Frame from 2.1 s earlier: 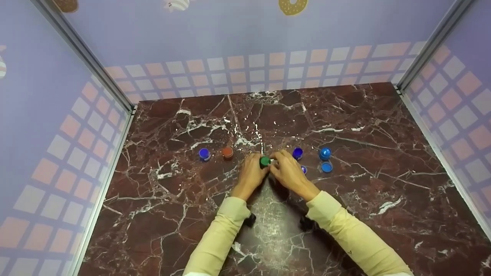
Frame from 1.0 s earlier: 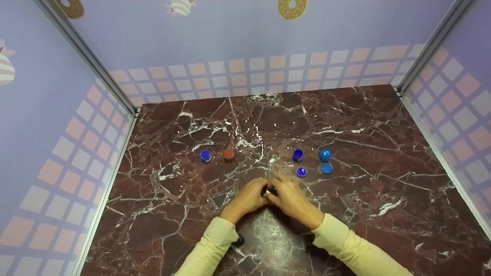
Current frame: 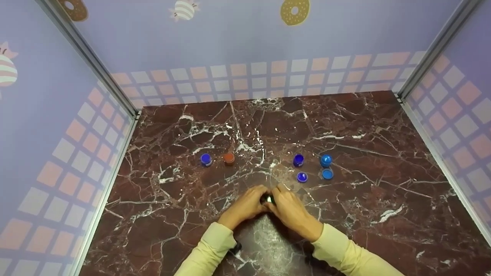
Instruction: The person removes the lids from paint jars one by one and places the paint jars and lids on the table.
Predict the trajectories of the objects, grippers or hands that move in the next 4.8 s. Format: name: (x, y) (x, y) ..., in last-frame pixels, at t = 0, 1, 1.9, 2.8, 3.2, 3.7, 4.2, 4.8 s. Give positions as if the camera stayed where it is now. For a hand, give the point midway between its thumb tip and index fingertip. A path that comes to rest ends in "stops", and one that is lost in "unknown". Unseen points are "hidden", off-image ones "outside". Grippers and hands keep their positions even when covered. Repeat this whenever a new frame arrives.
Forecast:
right hand: (267, 196) (267, 198) (267, 194) (265, 197) (267, 202) (267, 194) (271, 186) (268, 195)

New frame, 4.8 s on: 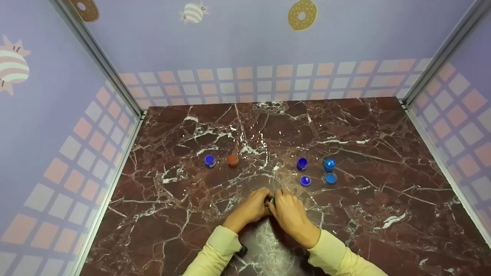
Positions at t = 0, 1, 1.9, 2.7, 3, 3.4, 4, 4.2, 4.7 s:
right hand: (271, 198) (270, 205) (274, 186) (269, 197) (269, 199) (269, 205) (271, 197) (278, 185) (274, 190)

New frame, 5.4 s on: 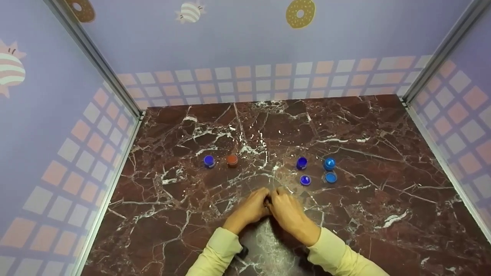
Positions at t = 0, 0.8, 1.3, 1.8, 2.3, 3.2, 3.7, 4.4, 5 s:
right hand: (269, 198) (270, 206) (277, 189) (275, 189) (270, 197) (269, 202) (268, 204) (275, 188) (270, 198)

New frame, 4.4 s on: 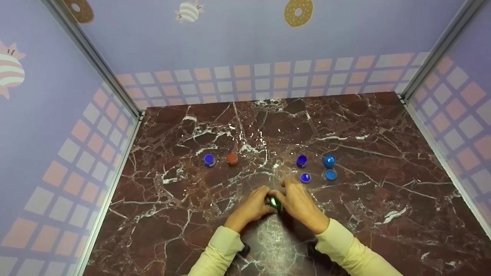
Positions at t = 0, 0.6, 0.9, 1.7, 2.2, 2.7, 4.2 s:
right hand: (275, 186) (270, 195) (270, 198) (272, 201) (273, 201) (270, 204) (271, 194)

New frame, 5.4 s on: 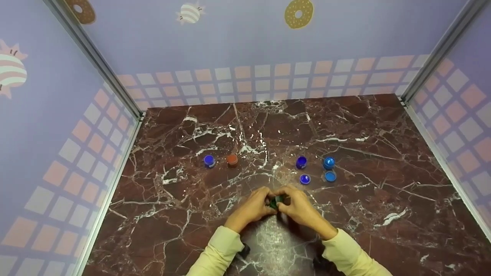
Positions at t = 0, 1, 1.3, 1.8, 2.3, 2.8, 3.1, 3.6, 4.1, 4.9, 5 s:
green paint jar: (272, 202) (276, 202) (275, 203) (276, 199) (276, 191) (275, 180) (275, 175) (275, 166) stops
green jar lid: (280, 199) (286, 202) (287, 205) (292, 209) (292, 212) (290, 212) (289, 213) (288, 213) (287, 210) (282, 195) (281, 193)
left hand: (271, 202) (273, 202) (274, 201) (275, 198) (275, 189) (275, 177) (274, 172) (274, 165) stops
right hand: (274, 196) (283, 199) (283, 202) (285, 206) (285, 210) (283, 209) (282, 210) (282, 210) (281, 208) (276, 193) (275, 190)

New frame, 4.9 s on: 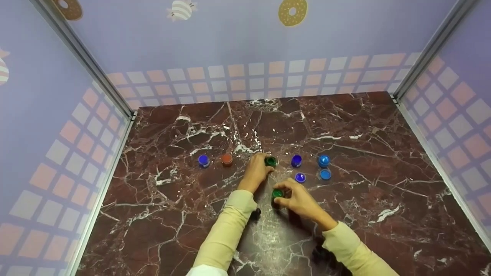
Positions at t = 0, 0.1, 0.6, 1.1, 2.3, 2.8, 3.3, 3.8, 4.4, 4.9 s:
green jar lid: (278, 194) (277, 192) (275, 185) (272, 182) stops
left hand: (270, 160) (270, 160) (269, 160) (269, 160) (268, 160) (262, 159) (243, 155) (225, 153) (228, 155) (229, 160)
right hand: (271, 192) (270, 190) (270, 181) (268, 179) (267, 180) (266, 179) (266, 179) (266, 179) (270, 176) (270, 177)

